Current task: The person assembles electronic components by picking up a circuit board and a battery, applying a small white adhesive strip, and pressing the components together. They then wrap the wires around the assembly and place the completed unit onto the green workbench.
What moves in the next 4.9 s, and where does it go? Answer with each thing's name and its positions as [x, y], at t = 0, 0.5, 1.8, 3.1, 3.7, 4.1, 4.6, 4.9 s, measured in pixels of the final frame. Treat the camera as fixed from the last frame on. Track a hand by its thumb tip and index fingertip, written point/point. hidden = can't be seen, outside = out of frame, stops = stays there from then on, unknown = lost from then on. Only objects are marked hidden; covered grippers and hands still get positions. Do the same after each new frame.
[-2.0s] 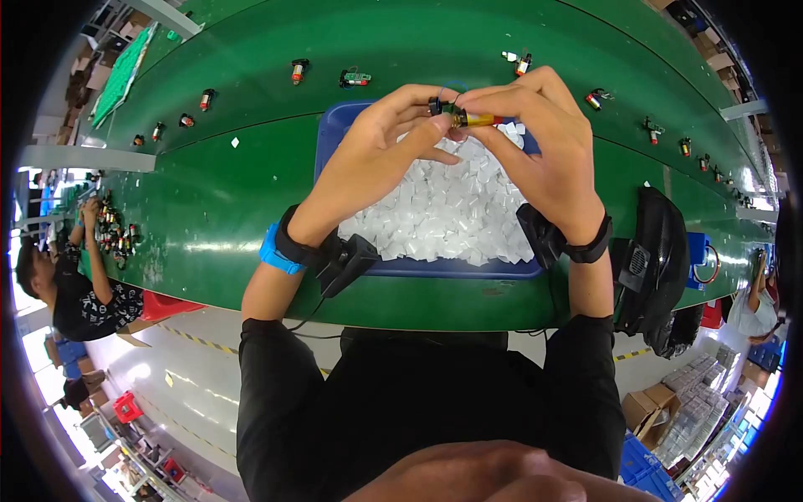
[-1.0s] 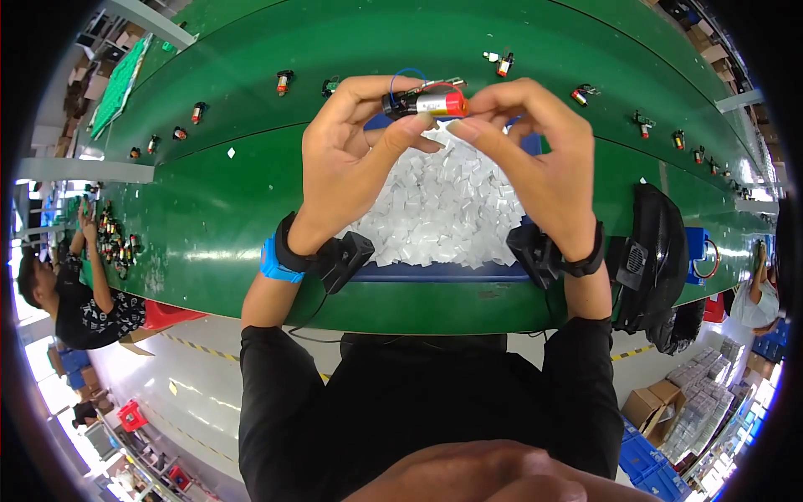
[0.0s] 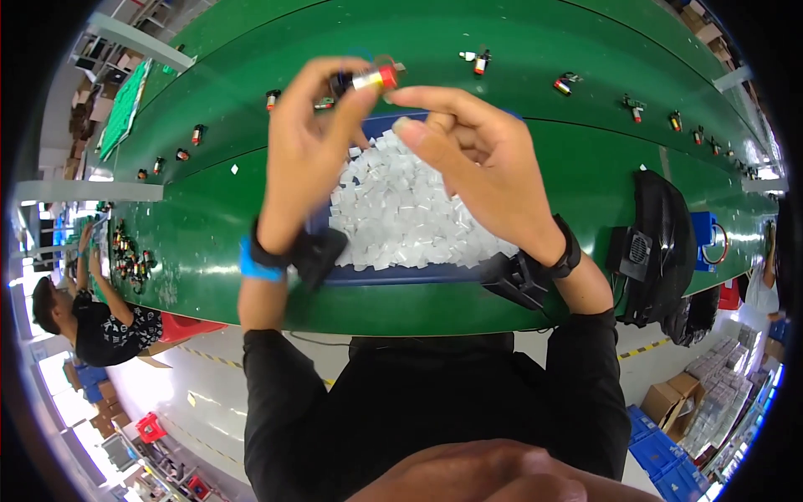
battery and circuit board assembly: [366, 79] hidden [301, 92] stops
battery and circuit board assembly: [481, 61] [481, 61] [402, 101] [406, 131] [413, 148] [402, 157] [380, 160] [378, 149]
left hand: [369, 94]/[363, 65] [448, 40]/[459, 25] [394, 124]/[391, 89] [409, 146]/[401, 129] [395, 134]/[412, 146] [383, 121]/[406, 136] [384, 119]/[410, 116] [372, 98]/[406, 116]
right hand: [407, 134]/[400, 115] [383, 206]/[387, 182] [428, 106]/[429, 86] [429, 137]/[424, 111] [428, 156]/[429, 128] [417, 178]/[420, 149] [423, 176]/[411, 169] [429, 173]/[412, 161]

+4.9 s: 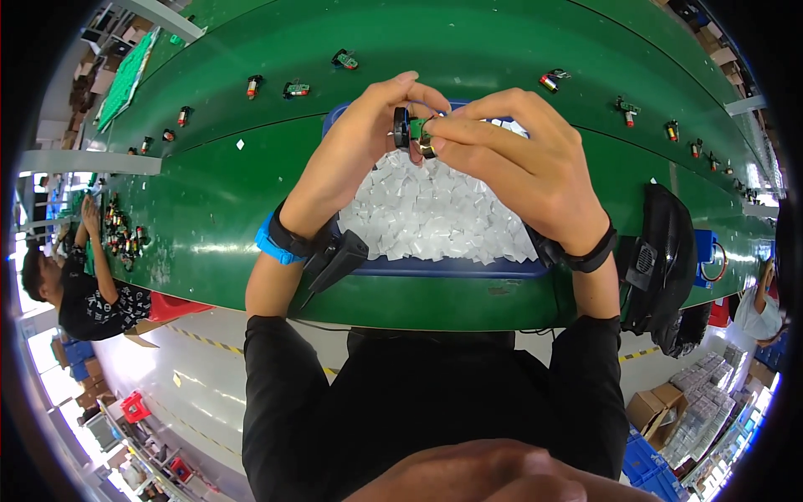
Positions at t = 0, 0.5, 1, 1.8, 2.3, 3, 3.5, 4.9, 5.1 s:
battery and circuit board assembly: [414, 132] [419, 130] [440, 109] [446, 109] [440, 88] [452, 120] [441, 88] [381, 60] [381, 60]
battery and circuit board assembly: [552, 80] [552, 80] [552, 80] [552, 80] [552, 80] [552, 80] [552, 80] [552, 80] [579, 71]
left hand: [414, 78]/[444, 101] [424, 91]/[442, 120] [433, 118]/[437, 96] [444, 138]/[439, 98] [439, 111]/[430, 70] [447, 135]/[457, 93] [430, 89]/[453, 79] [444, 42]/[426, 26] [517, 66]/[517, 50]
right hand: [465, 163]/[452, 148] [465, 162]/[454, 146] [471, 125]/[470, 107] [474, 117]/[478, 106] [483, 116]/[497, 87] [467, 129]/[464, 122] [464, 124]/[473, 112] [574, 81]/[587, 74] [586, 62]/[595, 54]

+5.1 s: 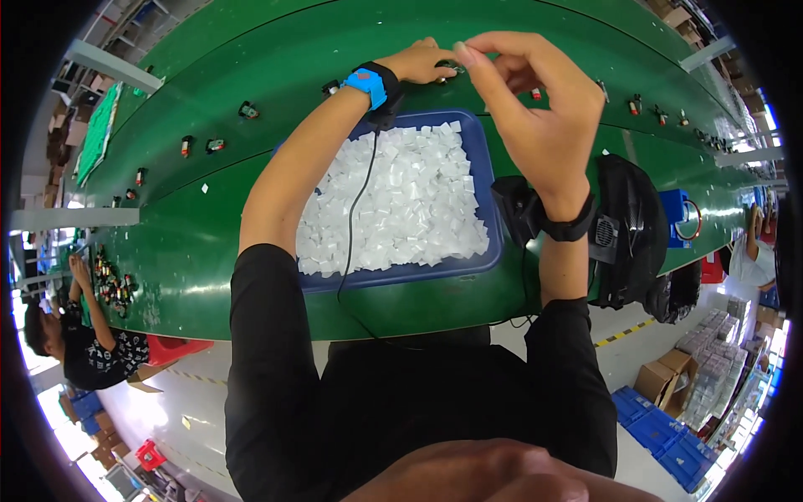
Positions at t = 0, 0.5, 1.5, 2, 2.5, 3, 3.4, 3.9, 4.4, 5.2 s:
battery and circuit board assembly: [447, 70] [394, 99] [281, 148] [292, 147] [295, 157] [312, 163] [326, 156] [316, 153] [286, 163] [305, 140]
left hand: [449, 72]/[449, 57] [399, 115]/[389, 76] [329, 125]/[343, 120] [339, 129]/[343, 118] [338, 132]/[338, 120] [354, 157]/[352, 135] [362, 172]/[359, 135] [333, 153]/[349, 121] [352, 161]/[360, 128] [334, 144]/[344, 108]
right hand: [466, 57]/[474, 46] [417, 96]/[426, 83] [374, 139]/[373, 113] [377, 141]/[379, 128] [395, 106]/[395, 91] [373, 157]/[370, 122] [385, 156]/[371, 131] [374, 161]/[364, 147] [379, 138]/[381, 141] [382, 143]/[389, 116]

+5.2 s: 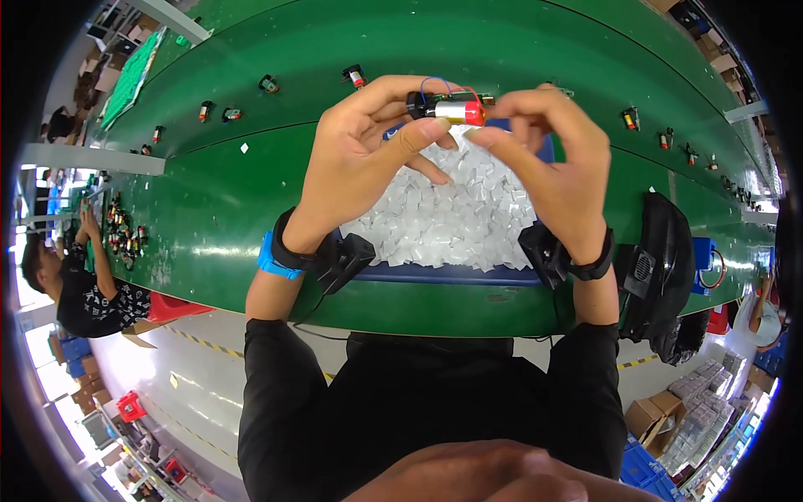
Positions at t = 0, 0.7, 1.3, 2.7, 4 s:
battery and circuit board assembly: [448, 108] [456, 127] [464, 107] hidden hidden
battery and circuit board assembly: [560, 90] [560, 90] [560, 90] [560, 90] [457, 94]
left hand: [439, 122]/[449, 86] [438, 137]/[456, 98] [437, 116]/[454, 108] [495, 71]/[507, 47] [442, 114]/[427, 89]
right hand: [482, 134]/[497, 108] [478, 133]/[460, 123] [467, 145]/[475, 124] [621, 69]/[658, 37] [479, 107]/[472, 108]

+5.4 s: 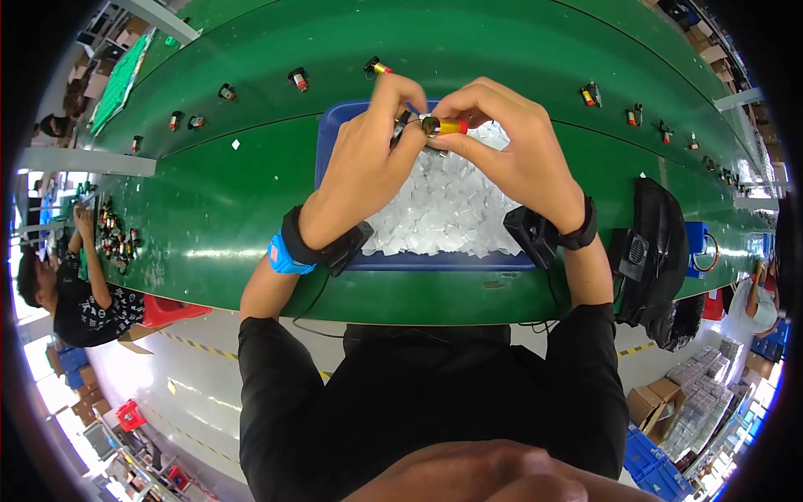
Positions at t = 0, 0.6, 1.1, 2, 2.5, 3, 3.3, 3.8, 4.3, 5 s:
battery and circuit board assembly: [433, 128] [458, 131] [434, 128] [429, 100] [440, 127] [446, 112] [445, 112] [444, 121] [438, 134] [426, 77]
left hand: [422, 120]/[418, 111] [442, 157]/[448, 111] [428, 134]/[448, 111] [426, 117]/[432, 77] [437, 140]/[441, 94] [439, 128]/[448, 94] [426, 114]/[452, 110] [420, 114]/[432, 142] [417, 101]/[423, 157] [422, 66]/[420, 93]
right hand: [447, 137]/[447, 112] [468, 149]/[471, 121] [460, 146]/[455, 125] [469, 135]/[475, 100] [457, 136]/[452, 125] [459, 132]/[468, 120] [449, 143]/[458, 120] [453, 147]/[449, 134] [452, 139]/[454, 103] [450, 144]/[455, 88]

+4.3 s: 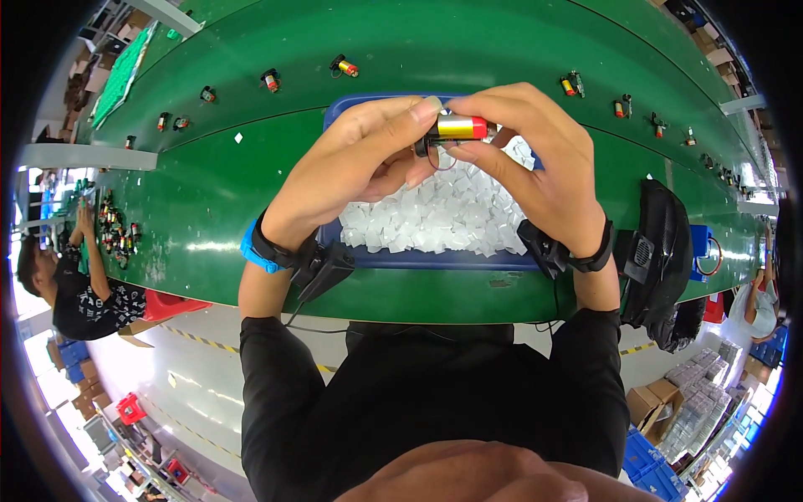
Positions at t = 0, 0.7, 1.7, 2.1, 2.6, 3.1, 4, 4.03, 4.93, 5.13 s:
battery and circuit board assembly: [452, 129] [440, 70] [397, 65] stops
battery and circuit board assembly: [572, 85] [572, 85] [490, 92] [445, 101] [459, 81] [451, 93] [446, 92] [446, 91] [459, 115] [460, 122]
left hand: [431, 95]/[435, 153] [433, 60]/[431, 87] [529, 54]/[527, 48] [438, 111]/[439, 92] [429, 102]/[426, 93] [442, 114]/[444, 102] [444, 111]/[443, 100] [443, 111]/[441, 101] [437, 116]/[437, 104] [435, 123]/[445, 101]
right hand: [466, 135]/[469, 99] [463, 140]/[470, 83] [529, 110]/[546, 73] [464, 123]/[473, 115] [487, 105]/[493, 104] [477, 114]/[481, 93] [475, 112]/[480, 99] [476, 113]/[480, 100] [464, 127]/[468, 94] [475, 133]/[480, 107]

